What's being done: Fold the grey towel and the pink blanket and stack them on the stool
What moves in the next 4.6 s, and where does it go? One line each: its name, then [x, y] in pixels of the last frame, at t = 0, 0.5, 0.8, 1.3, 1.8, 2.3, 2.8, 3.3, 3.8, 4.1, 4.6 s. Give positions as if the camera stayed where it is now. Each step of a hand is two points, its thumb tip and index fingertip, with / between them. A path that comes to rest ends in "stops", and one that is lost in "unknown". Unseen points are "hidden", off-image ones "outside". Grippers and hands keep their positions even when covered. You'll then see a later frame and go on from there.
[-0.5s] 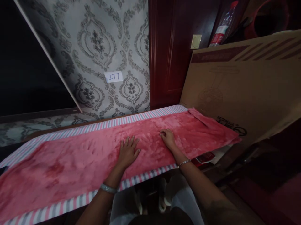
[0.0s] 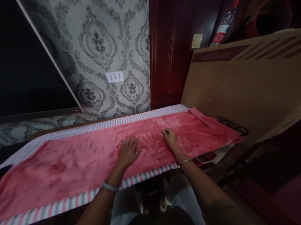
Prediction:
left hand: [140, 149]/[139, 140] [140, 149]/[140, 139] [140, 149]/[139, 140] [138, 149]/[136, 138] [117, 155]/[115, 145] stops
right hand: [164, 131]/[161, 133] [172, 176]/[178, 183] [164, 144]/[161, 132] [158, 151]/[157, 141] stops

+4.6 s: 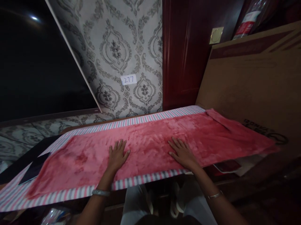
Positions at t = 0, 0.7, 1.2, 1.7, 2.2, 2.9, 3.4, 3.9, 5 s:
left hand: [128, 150]/[125, 141] [128, 150]/[126, 141] [129, 150]/[126, 142] [129, 150]/[126, 142] [135, 139]/[134, 134] [137, 126]/[136, 129] [137, 124]/[137, 126] [137, 128]/[134, 128] [129, 136]/[129, 129]
right hand: [169, 152]/[168, 142] [170, 152]/[169, 141] [170, 152]/[169, 142] [171, 152]/[169, 142] [162, 143]/[160, 136] [154, 125]/[153, 122] [154, 121]/[154, 123] [153, 122]/[153, 123] [157, 137]/[156, 130]

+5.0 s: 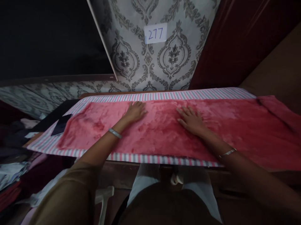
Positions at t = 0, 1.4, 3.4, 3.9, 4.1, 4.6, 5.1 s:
pink fleece blanket: [168, 128] [168, 128] [166, 125] [165, 126] [164, 127] [193, 123] [204, 129]
left hand: [144, 111]/[145, 103] [162, 136]/[162, 123] [68, 140]/[65, 144] unknown
right hand: [177, 118]/[176, 109] [173, 137]/[172, 124] unknown

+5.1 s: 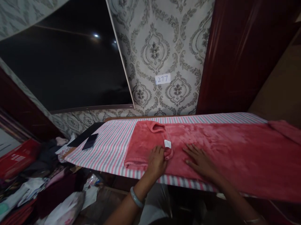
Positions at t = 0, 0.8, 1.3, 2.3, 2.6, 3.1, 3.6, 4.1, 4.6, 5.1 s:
pink fleece blanket: [209, 149] [203, 144] [201, 139] [215, 145] [214, 147] [206, 151] [192, 143] [181, 141] [156, 145] [165, 149]
left hand: [164, 159]/[166, 154] [162, 166]/[168, 158] [167, 167]/[169, 159] [174, 169]/[179, 161] [176, 168]/[181, 161] [134, 151]/[131, 148] [138, 149]/[139, 148] [133, 147]/[133, 140] [103, 147]/[102, 145] [126, 142]/[128, 139]
right hand: [185, 159]/[182, 148] [158, 128]/[158, 119] [159, 118]/[160, 119] [172, 123]/[175, 118] [172, 125]/[172, 118] [166, 126]/[164, 118] [161, 130]/[160, 126] [160, 122]/[159, 121] [133, 126]/[132, 121] [150, 130]/[148, 125]

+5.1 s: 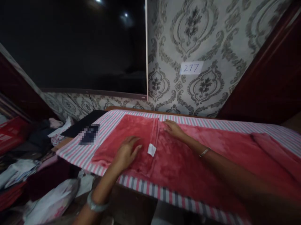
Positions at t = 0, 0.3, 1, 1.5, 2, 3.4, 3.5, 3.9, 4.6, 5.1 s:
pink fleece blanket: [188, 159] [188, 154] [184, 152] [182, 147] [178, 148] [186, 151] [188, 153] [176, 147] [176, 147] [178, 141]
left hand: [139, 144]/[140, 139] [137, 166]/[144, 157] [147, 179]/[152, 169] [149, 167]/[150, 163] [141, 170]/[140, 155] unknown
right hand: [164, 129]/[162, 122] [182, 154]/[176, 147] [193, 166]/[186, 159] [186, 167]/[178, 156] [152, 158]/[148, 157] [153, 170]/[147, 171] [153, 170]/[146, 171] [167, 178]/[160, 174] outside outside

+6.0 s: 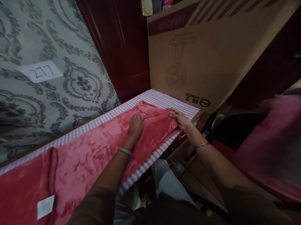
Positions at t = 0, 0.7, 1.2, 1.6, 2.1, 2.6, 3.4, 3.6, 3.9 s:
pink fleece blanket: [94, 159] [90, 162] [88, 163] [89, 161] [89, 158] stops
left hand: [142, 119]/[141, 120] [123, 135]/[119, 135] [120, 134]/[119, 134] [118, 134]/[117, 136] [118, 133]/[117, 136] [117, 133]/[116, 132] [117, 134]/[117, 131] [118, 135]/[120, 134] [137, 158]/[135, 155]
right hand: [169, 117]/[167, 111] [173, 121]/[170, 118] [173, 121]/[170, 118] [175, 119]/[173, 115] [176, 118]/[176, 122] [175, 124]/[173, 123] [178, 120]/[177, 122] [174, 120]/[179, 124] [175, 121]/[179, 124]

